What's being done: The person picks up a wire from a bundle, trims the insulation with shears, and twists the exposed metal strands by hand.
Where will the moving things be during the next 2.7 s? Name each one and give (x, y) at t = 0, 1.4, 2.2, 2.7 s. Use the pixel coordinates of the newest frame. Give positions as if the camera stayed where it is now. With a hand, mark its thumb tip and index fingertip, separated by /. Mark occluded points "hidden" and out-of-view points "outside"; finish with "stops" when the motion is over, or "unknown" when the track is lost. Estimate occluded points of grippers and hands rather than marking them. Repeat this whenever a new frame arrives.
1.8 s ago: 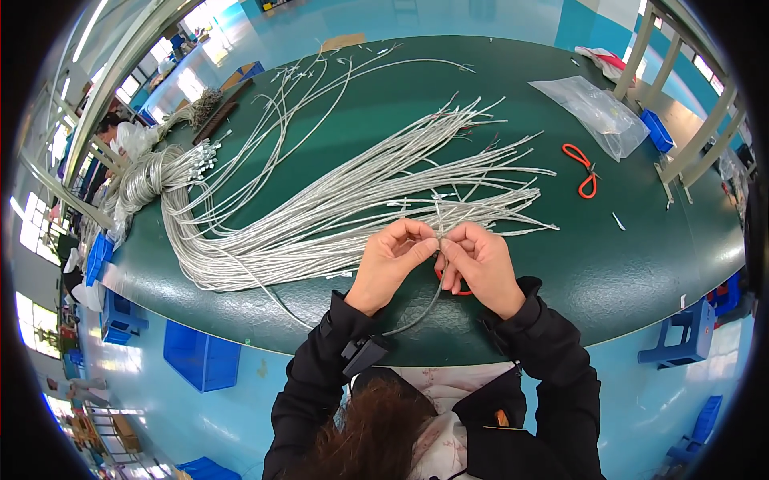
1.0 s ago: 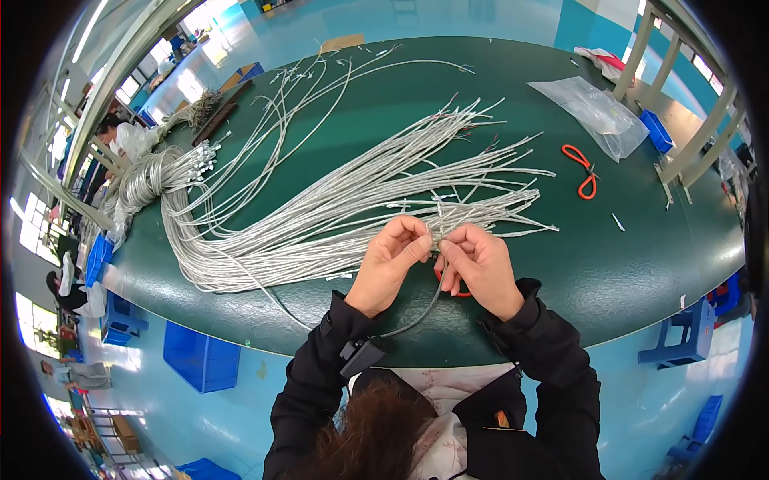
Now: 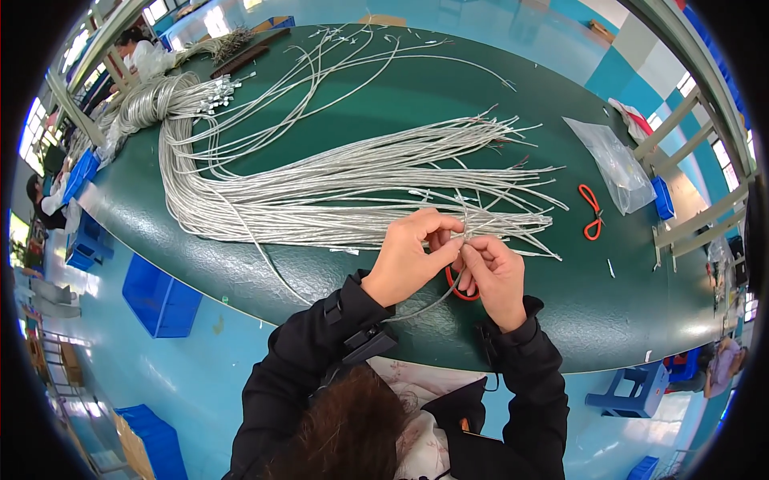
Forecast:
left hand: (455, 244)/(459, 231) (448, 242)/(447, 237) (454, 248)/(452, 245) (455, 248)/(456, 241)
right hand: (466, 250)/(461, 251) (474, 247)/(478, 242) (474, 245)/(473, 245) (470, 248)/(468, 249)

